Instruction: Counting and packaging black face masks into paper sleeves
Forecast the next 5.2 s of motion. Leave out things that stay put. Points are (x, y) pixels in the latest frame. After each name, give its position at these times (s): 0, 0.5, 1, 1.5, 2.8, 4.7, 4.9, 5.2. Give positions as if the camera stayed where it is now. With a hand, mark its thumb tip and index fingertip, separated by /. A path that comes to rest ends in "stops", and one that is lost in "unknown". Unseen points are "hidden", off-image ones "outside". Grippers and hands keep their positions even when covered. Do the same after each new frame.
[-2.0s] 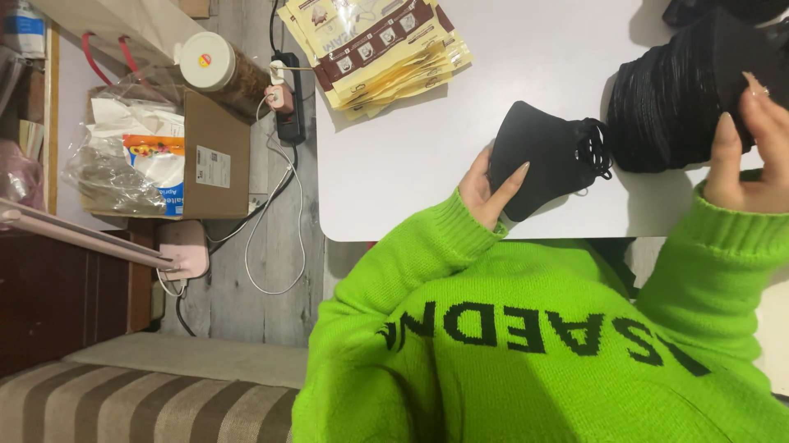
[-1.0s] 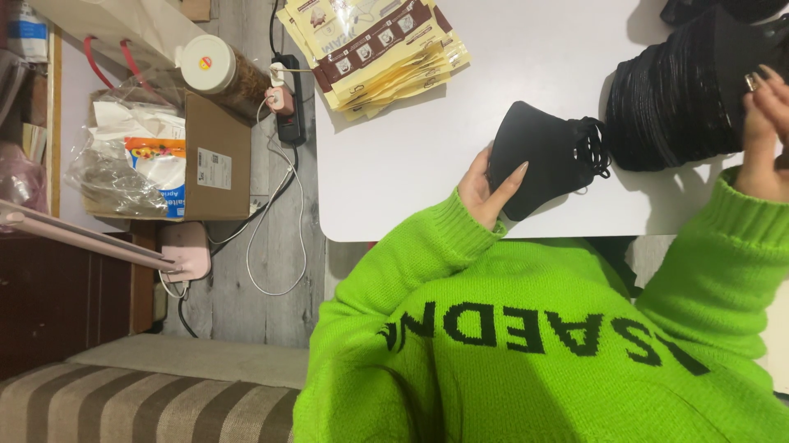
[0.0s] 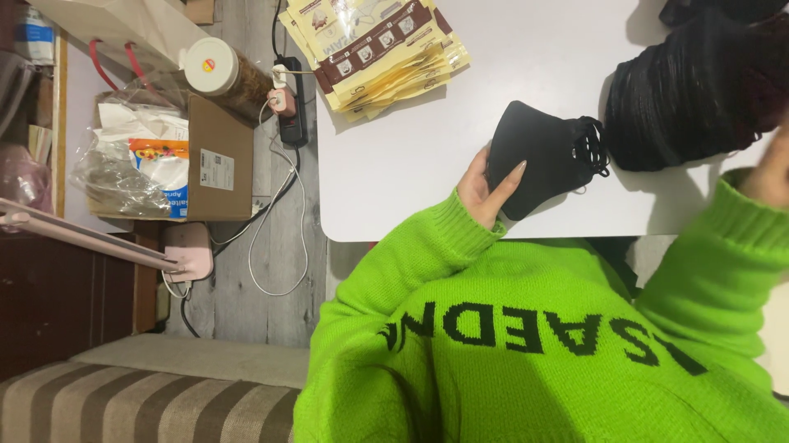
black face mask: (758, 74) (545, 149) (536, 149) hidden hidden hidden hidden hidden
black face mask: hidden hidden hidden hidden hidden (737, 70) (740, 74) (739, 94)
left hand: (521, 169)/(512, 135) (487, 157)/(484, 130) (499, 167)/(495, 137) (492, 159)/(490, 139) (502, 161)/(500, 132) stops
right hand: (785, 129)/outside (535, 186)/(517, 188) (527, 192)/(504, 184) (533, 190)/(506, 189) (673, 167)/(706, 145) (741, 104)/(745, 86) (736, 123)/(746, 103) unknown

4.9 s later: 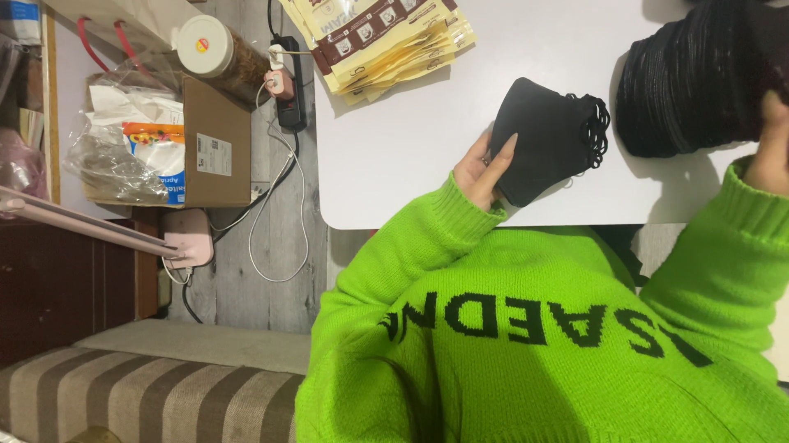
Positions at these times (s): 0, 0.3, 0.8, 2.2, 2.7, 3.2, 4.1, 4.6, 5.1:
small stack of black face masks: (542, 139) (544, 138) (545, 133) (543, 125) (571, 155) (549, 140) (552, 136) stops
black face mask: (767, 47) (766, 69) (764, 113) (545, 125) hidden hidden hidden hidden hidden
black face mask: hidden hidden hidden hidden hidden hidden (767, 40) (770, 42) (685, 75)
left hand: (512, 147)/(507, 117) (512, 146)/(507, 116) (514, 141)/(504, 110) (519, 152)/(505, 118) (540, 167)/(545, 147) (534, 153)/(523, 112) (536, 151)/(525, 109) (536, 150)/(525, 109) (545, 149)/(528, 111)

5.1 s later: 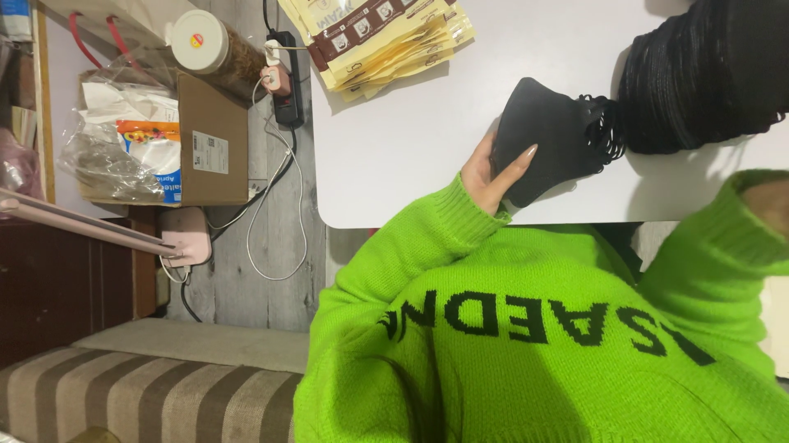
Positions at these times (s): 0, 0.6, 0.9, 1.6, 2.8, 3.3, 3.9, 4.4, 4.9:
small stack of black face masks: (547, 138) (524, 137) (535, 137) (550, 138) (545, 142) (544, 142) (544, 141) (543, 140) (530, 139)
black face mask: (684, 75) (563, 124) (555, 129) (553, 138) hidden hidden hidden hidden hidden
black face mask: hidden hidden hidden hidden (749, 63) (749, 59) (761, 54) (755, 110) (569, 133)
left hand: (540, 154)/(523, 114) (499, 130)/(500, 107) (498, 139)/(494, 116) (500, 142)/(503, 121) (509, 148)/(504, 117) (509, 149)/(508, 117) (508, 147)/(506, 116) (505, 143)/(506, 117) (505, 140)/(499, 115)
right hand: (752, 106)/(736, 90) (579, 162)/(545, 140) (554, 173)/(522, 165) (553, 182)/(513, 175) (717, 109)/(757, 73) (734, 108)/(752, 83) (747, 113)/(772, 100) (685, 147)/(700, 140) (559, 164)/(532, 156)

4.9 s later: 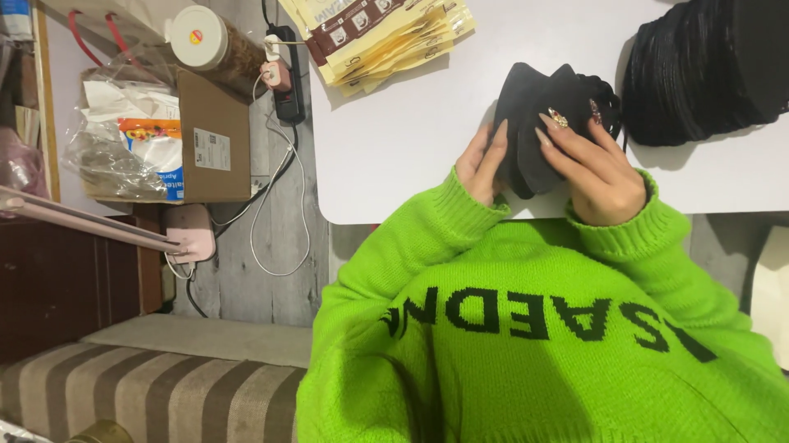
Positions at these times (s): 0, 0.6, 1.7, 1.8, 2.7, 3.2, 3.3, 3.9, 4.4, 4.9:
small stack of black face masks: (533, 129) (552, 130) (554, 134) (556, 146) (550, 136) (550, 138) (551, 138) (552, 136) (548, 131) (530, 130)
black face mask: (572, 123) (555, 130) hidden hidden hidden hidden hidden hidden hidden hidden
black face mask: hidden hidden hidden hidden hidden (764, 39) (764, 39) (778, 36) (674, 77) (561, 121)
left hand: (507, 131)/(500, 106) (500, 133)/(502, 108) (523, 162)/(526, 135) (529, 171)/(532, 147) (534, 159)/(514, 117) (535, 160)/(518, 118) (535, 160)/(517, 119) (534, 157)/(518, 116) (529, 151)/(506, 108) (491, 137)/(490, 110)
right hand: (561, 155)/(534, 147) (570, 148)/(530, 152) (541, 225)/(549, 158) (577, 169)/(616, 122) (734, 94)/outside (737, 95)/(761, 66) (743, 92)/(760, 64) (767, 84)/(782, 70) (707, 127)/(702, 120) (558, 157)/(536, 150)

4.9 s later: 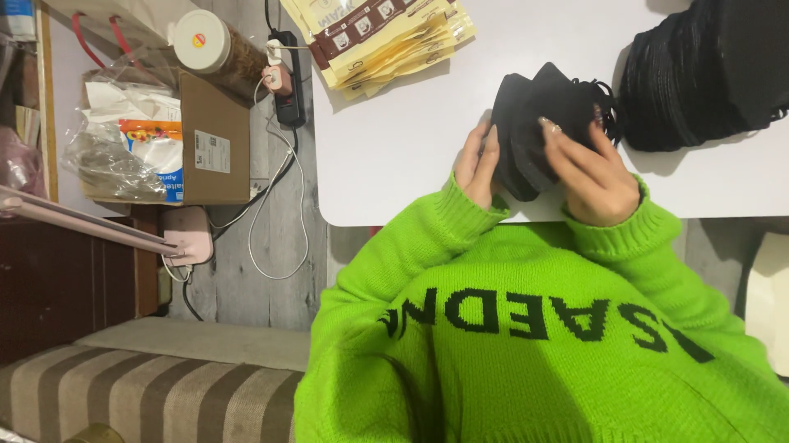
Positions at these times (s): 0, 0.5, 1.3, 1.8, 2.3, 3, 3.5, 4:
small stack of black face masks: (530, 135) (551, 133) (553, 138) (559, 153) (548, 146) (549, 145) (547, 145) (533, 146)
black face mask: hidden hidden hidden (764, 58) (764, 58) (766, 43) (653, 93) (562, 134)
left hand: (491, 141)/(491, 115) (497, 142)/(494, 115) (495, 142)/(494, 117) (539, 187)/(546, 150) (524, 152)/(515, 119) (525, 152)/(515, 118) (532, 151)/(517, 121) (523, 141)/(518, 117)
right hand: (558, 161)/(536, 154) (555, 171)/(523, 157) (558, 181)/(518, 170) (577, 167)/(607, 132) (729, 107)/outside (757, 103)/(767, 76) (762, 98)/(778, 85) (536, 169)/(512, 171)

